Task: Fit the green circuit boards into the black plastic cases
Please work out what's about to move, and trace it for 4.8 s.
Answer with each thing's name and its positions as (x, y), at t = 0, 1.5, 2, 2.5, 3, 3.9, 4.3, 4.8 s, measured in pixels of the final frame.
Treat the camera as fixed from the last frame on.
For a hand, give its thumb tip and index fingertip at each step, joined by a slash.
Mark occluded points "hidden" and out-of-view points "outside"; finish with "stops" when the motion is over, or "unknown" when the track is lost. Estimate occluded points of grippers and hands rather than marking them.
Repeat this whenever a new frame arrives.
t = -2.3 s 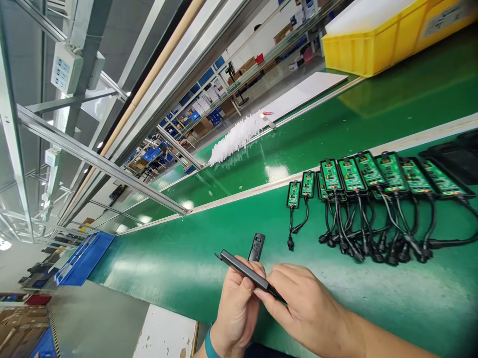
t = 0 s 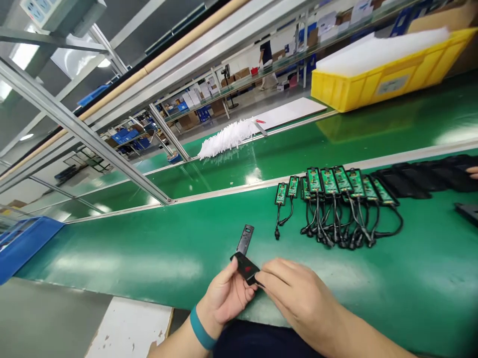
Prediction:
black plastic case with cable: (247, 267) (368, 252) (466, 239) outside outside outside outside hidden
green circuit board in black shell with cable: (281, 193) (281, 193) (281, 193) (281, 193) (283, 196) (260, 228) (259, 231) (252, 230)
left hand: (236, 256)/(250, 262) (272, 288)/(278, 281) unknown
right hand: (266, 283)/(258, 288) (406, 273)/(399, 270) unknown

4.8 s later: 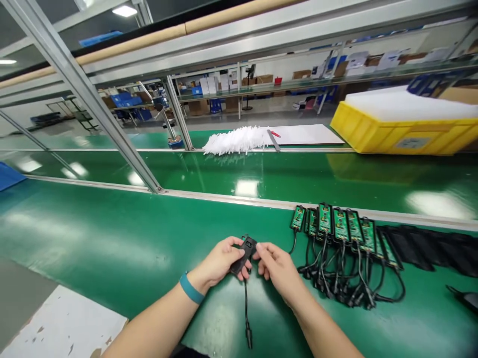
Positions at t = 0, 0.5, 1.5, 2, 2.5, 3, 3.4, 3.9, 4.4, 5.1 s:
black plastic case cover: (243, 256) (258, 250) (244, 253) (245, 253) (244, 254) (246, 261) (239, 273) (241, 267) (238, 272) (237, 274)
green circuit board in black shell with cable: (246, 249) (246, 249) (244, 257) (246, 257) (244, 258) (247, 265) (239, 277) (241, 271) (238, 276) (237, 277)
left hand: (247, 248)/(245, 245) (241, 238)/(240, 250) (248, 263)/(250, 254) (245, 264)/(250, 252) (244, 265)/(251, 253) (249, 273)/(254, 255) (246, 277)/(238, 279) (248, 271)/(237, 271) (246, 277)/(236, 276) (245, 289)/(236, 283)
right hand: (257, 244)/(254, 252) (271, 240)/(274, 250) (256, 256)/(254, 256) (259, 260)/(253, 255) (255, 263)/(249, 257) (254, 252)/(251, 258) (249, 258)/(249, 265) (249, 256)/(248, 259) (247, 259)/(251, 274) (242, 266)/(248, 275)

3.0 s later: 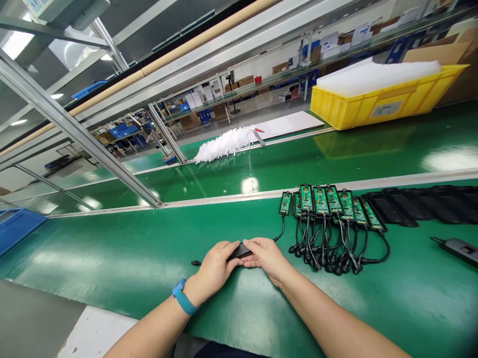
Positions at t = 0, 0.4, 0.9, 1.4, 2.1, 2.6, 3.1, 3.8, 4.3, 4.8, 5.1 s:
black plastic case cover: (240, 251) (233, 262) (234, 256) (229, 260) (230, 263) (227, 266) (219, 264) (219, 263) (228, 251) (418, 277) (475, 272)
green circuit board in black shell with cable: (240, 254) (233, 265) (235, 259) (230, 263) (230, 265) (227, 268) (220, 267) (220, 264) (228, 253) (419, 280) (475, 275)
left hand: (241, 260)/(244, 243) (235, 262)/(231, 267) (237, 257)/(231, 260) (233, 261)/(229, 264) (236, 273)/(231, 271) (228, 282)/(226, 279) (219, 276)/(222, 271) (214, 276)/(216, 267) (223, 262)/(223, 260) (245, 272)/(247, 260) (240, 260)/(242, 256)
right hand: (243, 240)/(242, 246) (239, 246)/(240, 253) (239, 245)/(239, 248) (234, 247)/(242, 260) (233, 254)/(240, 262) (231, 262)/(238, 271) (230, 260)/(224, 261) (235, 257)/(227, 252) (239, 241)/(243, 233) (397, 257)/(393, 255) (454, 256)/(471, 263)

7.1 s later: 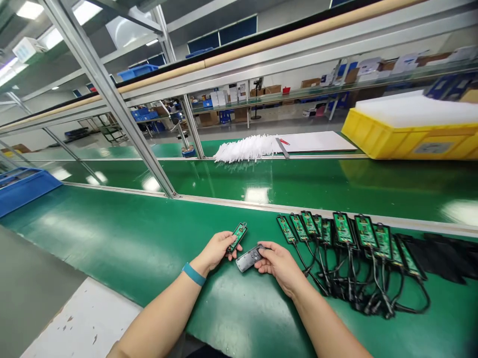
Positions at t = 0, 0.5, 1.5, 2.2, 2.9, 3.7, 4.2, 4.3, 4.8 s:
green circuit board in black shell with cable: (237, 237) (251, 254) (247, 258) (242, 262) (245, 261) (244, 261) (246, 270) (242, 271) (234, 274)
black plastic case cover: (249, 259) (252, 250) (248, 255) (243, 259) (245, 258) (245, 259) (246, 268) (242, 269) (233, 271)
left hand: (238, 235)/(238, 241) (249, 258)/(255, 248) (245, 269)/(250, 250) (241, 272)/(246, 254) (240, 271)/(244, 253) (240, 275)/(246, 254) (240, 284)/(248, 263) (241, 281)/(245, 257) (235, 282)/(231, 280)
right hand: (258, 249)/(258, 244) (260, 253)/(257, 250) (257, 263)/(250, 252) (252, 266)/(246, 255) (251, 263)/(247, 257) (254, 260)/(248, 254) (250, 259)/(248, 256) (250, 260)/(247, 256) (244, 272)/(240, 263)

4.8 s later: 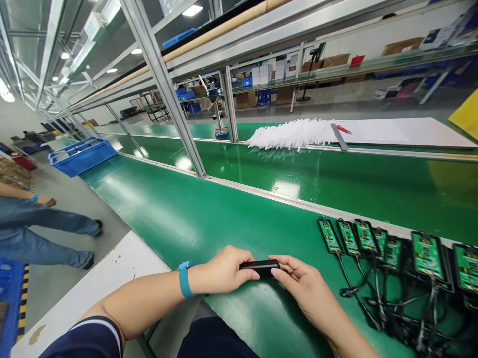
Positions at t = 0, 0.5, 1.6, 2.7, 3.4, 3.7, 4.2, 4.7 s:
green circuit board in black shell with cable: (259, 268) (260, 268) (279, 274) (291, 264) outside hidden hidden hidden
black plastic case cover: (259, 266) (260, 265) (280, 272) (291, 262) outside hidden hidden hidden
green circuit board in black shell with cable: (329, 236) (329, 236) (329, 236) (329, 236) (329, 236) (329, 236) (323, 241) (297, 234)
left hand: (259, 277)/(255, 274) (259, 272)/(254, 272) (274, 270)/(270, 275) (277, 258)/(283, 280) (286, 293)/(286, 303) (300, 280)/(298, 279) (335, 268)/(334, 255) (302, 246)/(300, 243)
right hand: (271, 270)/(266, 259) (270, 263)/(269, 260) (281, 258)/(284, 279) (291, 248)/(280, 271) outside unknown

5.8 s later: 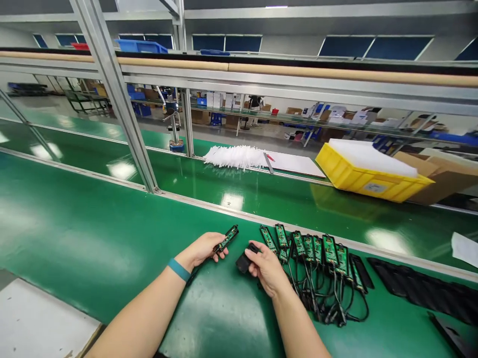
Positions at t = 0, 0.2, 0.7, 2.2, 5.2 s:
green circuit board in black shell with cable: (226, 239) (234, 240) (247, 257) (251, 256) hidden
left hand: (228, 237)/(228, 244) (234, 246)/(234, 243) (240, 261)/(245, 251) (238, 259)/(246, 250) unknown

